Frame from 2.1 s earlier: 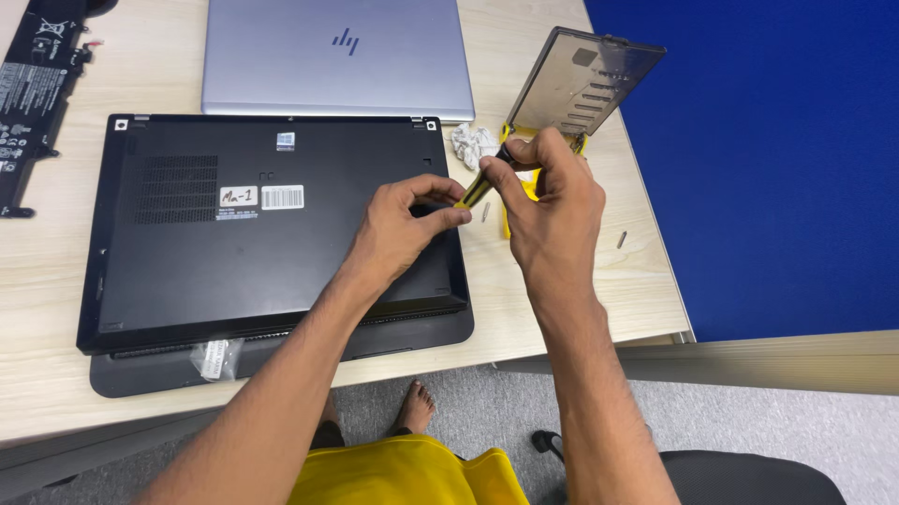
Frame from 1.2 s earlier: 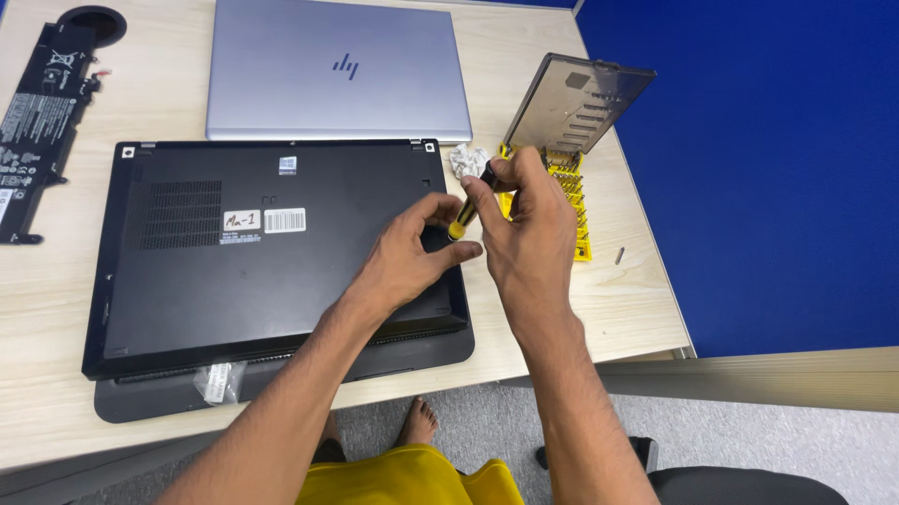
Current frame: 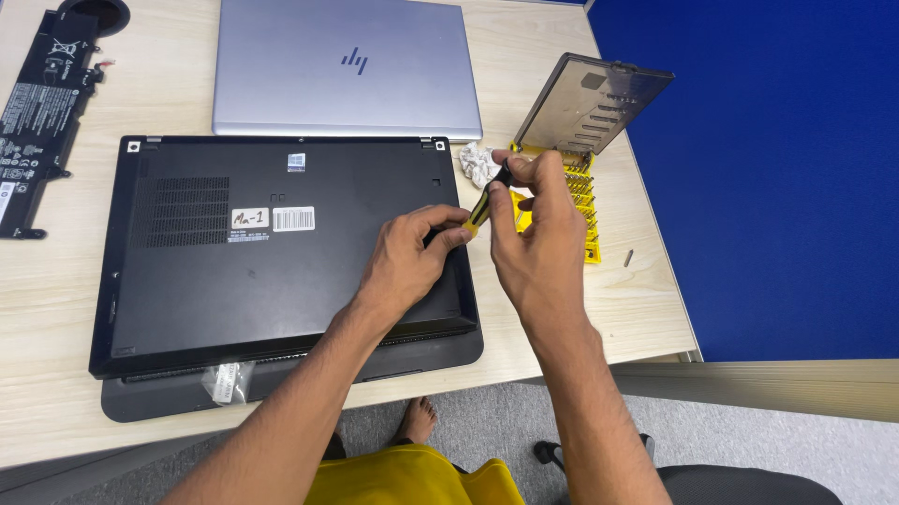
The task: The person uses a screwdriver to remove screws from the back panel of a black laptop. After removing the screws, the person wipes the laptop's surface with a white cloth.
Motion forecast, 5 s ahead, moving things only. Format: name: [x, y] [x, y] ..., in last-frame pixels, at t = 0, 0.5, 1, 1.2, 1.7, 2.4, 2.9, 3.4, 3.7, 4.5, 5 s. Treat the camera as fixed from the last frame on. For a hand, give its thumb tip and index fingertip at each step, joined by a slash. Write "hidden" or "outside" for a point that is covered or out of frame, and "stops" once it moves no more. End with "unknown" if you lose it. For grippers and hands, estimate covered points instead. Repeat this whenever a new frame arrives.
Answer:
left hand: [468, 233]/[466, 217] [469, 235]/[466, 216] [469, 232]/[468, 219] [450, 204]/[465, 189] [467, 242]/[468, 224] [473, 241]/[470, 227] [483, 250]/[471, 210] [468, 238]/[470, 224] [474, 242]/[464, 211] [475, 245]/[468, 217] [468, 242]/[468, 228]
right hand: [492, 187]/[512, 183] [486, 192]/[514, 183] [483, 181]/[493, 176] [484, 179]/[498, 180] [475, 190]/[508, 189] [491, 189]/[522, 193] [486, 192]/[505, 189] [479, 191]/[498, 178] [485, 195]/[500, 186] [472, 195]/[498, 193] [475, 191]/[488, 179]

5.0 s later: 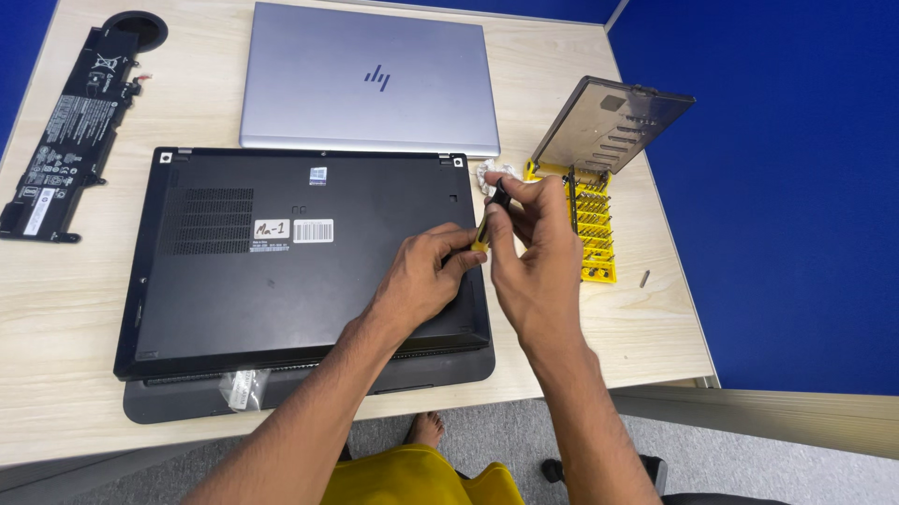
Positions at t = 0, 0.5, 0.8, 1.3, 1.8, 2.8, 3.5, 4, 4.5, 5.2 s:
left hand: [481, 255]/[481, 240] [489, 253]/[486, 235] [487, 255]/[484, 245] [481, 256]/[478, 235] [487, 258]/[484, 242] [481, 254]/[482, 238] [487, 256]/[481, 221] [482, 250]/[483, 234] [486, 257]/[484, 236] [485, 259]/[486, 241]
right hand: [491, 206]/[504, 194] [495, 211]/[508, 209] [497, 212]/[517, 209] [480, 217]/[501, 212] [497, 209]/[515, 208] [487, 215]/[505, 209] [490, 217]/[506, 214] [498, 209]/[516, 206] [485, 207]/[511, 204] [486, 216]/[515, 218]

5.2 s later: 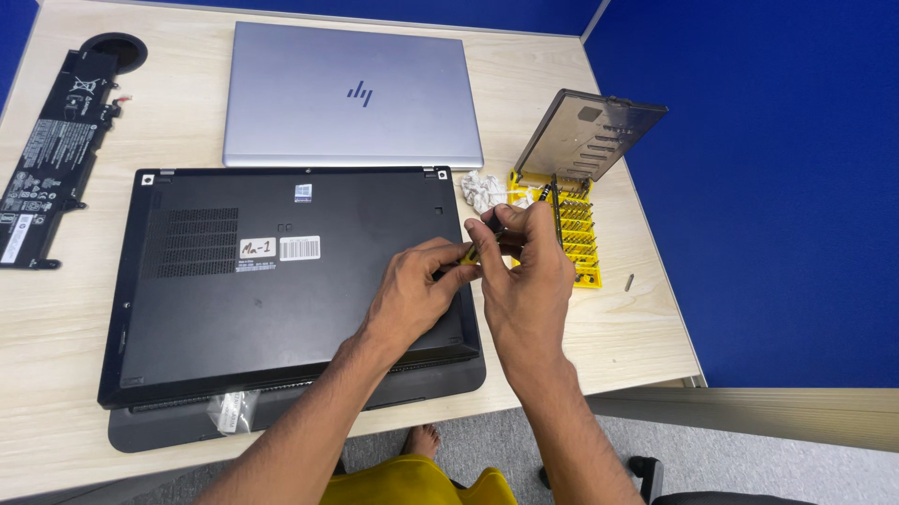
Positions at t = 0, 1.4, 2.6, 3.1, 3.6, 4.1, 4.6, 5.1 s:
yellow and black screwdriver: [479, 244] [487, 249] [488, 242] [550, 214] [568, 154] [486, 91] [470, 96] [457, 108]
left hand: [474, 269]/[474, 251] [465, 266]/[472, 246] [471, 266]/[472, 245] [446, 243]/[450, 237] [435, 188]/[438, 183] [422, 141]/[431, 126] [419, 146]/[430, 131] [438, 151]/[436, 108]
right hand: [473, 227]/[501, 228] [486, 232]/[517, 231] [494, 224]/[521, 214] [586, 195]/[615, 188] [607, 133]/[636, 130] [502, 74]/[528, 58] [483, 75]/[506, 62] [462, 82]/[486, 79]

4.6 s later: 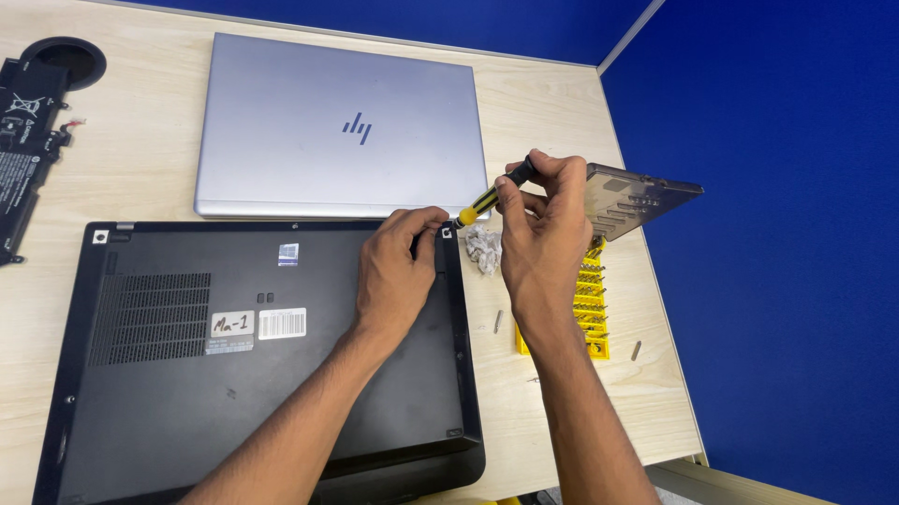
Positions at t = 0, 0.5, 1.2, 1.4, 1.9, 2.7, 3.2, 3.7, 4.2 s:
yellow and black screwdriver: [489, 199] [473, 204] [470, 200] [467, 185] [464, 186] [465, 201] [470, 198] [464, 197] [458, 192]
left hand: [430, 231]/[442, 215] [450, 238]/[450, 194] [462, 226]/[460, 204] [452, 224]/[457, 204] [449, 225]/[452, 209] [464, 239]/[451, 195] [465, 239]/[459, 199] [457, 237]/[451, 196] [452, 233]/[447, 196]
right hand: [503, 180]/[528, 169] [483, 188]/[507, 187] [459, 180]/[488, 183] [461, 175]/[480, 157] [459, 176]/[482, 166] [463, 172]/[491, 174] [463, 184]/[493, 182] [456, 181]/[480, 181] [449, 176]/[474, 172]

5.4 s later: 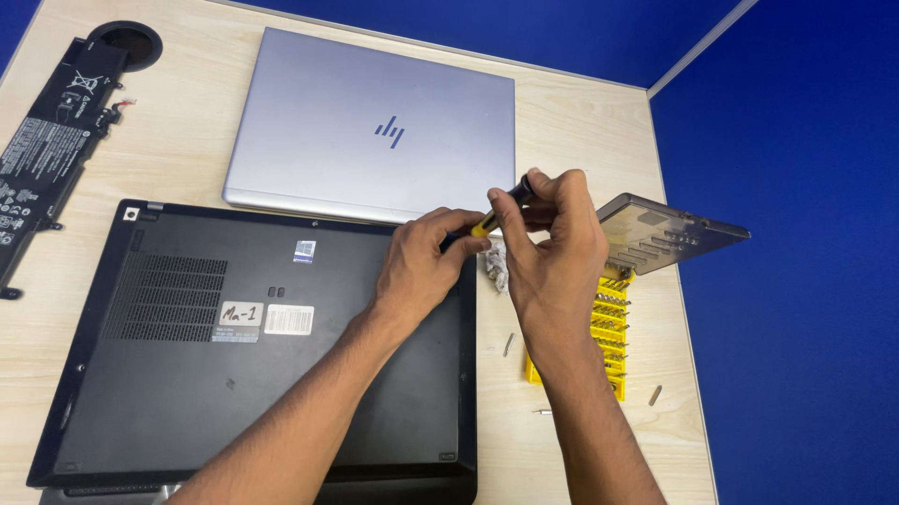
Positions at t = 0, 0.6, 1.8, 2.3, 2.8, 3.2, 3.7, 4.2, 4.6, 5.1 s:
yellow and black screwdriver: [499, 212] [498, 209] [494, 205] [494, 207] [498, 208] [508, 214] [497, 207] [486, 210] [484, 192] [484, 191]
left hand: [482, 245]/[480, 224] [482, 232]/[489, 214] [474, 234]/[481, 216] [424, 199]/[450, 183] [427, 201]/[453, 190] [429, 208]/[455, 195] [483, 239]/[488, 207] [476, 236]/[462, 224] [468, 229]/[476, 218] [472, 241]/[473, 211]
right hand: [496, 196]/[532, 206] [498, 199]/[532, 192] [494, 192]/[524, 179] [511, 195]/[531, 193] [515, 191]/[538, 194] [519, 186]/[555, 201] [499, 193]/[539, 181] [474, 195]/[510, 192] [482, 184]/[501, 181] [483, 194]/[501, 182]

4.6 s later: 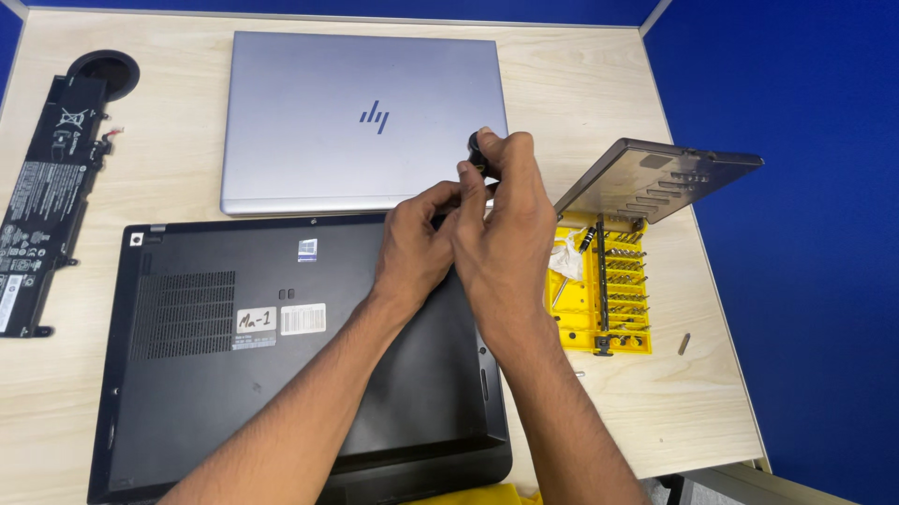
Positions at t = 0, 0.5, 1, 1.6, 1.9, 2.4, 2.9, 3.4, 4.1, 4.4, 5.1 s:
yellow and black screwdriver: [475, 168] [474, 167] [474, 170] [476, 184] [470, 176] [527, 191] [521, 194] [518, 189] [494, 184] stops
left hand: [467, 208]/[473, 195] [473, 220]/[470, 189] [476, 223]/[461, 196] [468, 209]/[453, 219] [471, 211]/[453, 217] [418, 217]/[444, 181] [423, 222]/[450, 188] [425, 221]/[452, 189] [483, 216]/[486, 186] [493, 218]/[470, 210] [495, 218]/[475, 210]
right hand: [468, 160]/[487, 154] [473, 171]/[488, 155] [479, 171]/[495, 154] [456, 169]/[484, 152] [455, 173]/[477, 152] [541, 161]/[591, 151] [533, 167]/[573, 153] [530, 167]/[568, 148] [485, 172]/[517, 155] [480, 170]/[514, 154] [489, 166]/[521, 151]

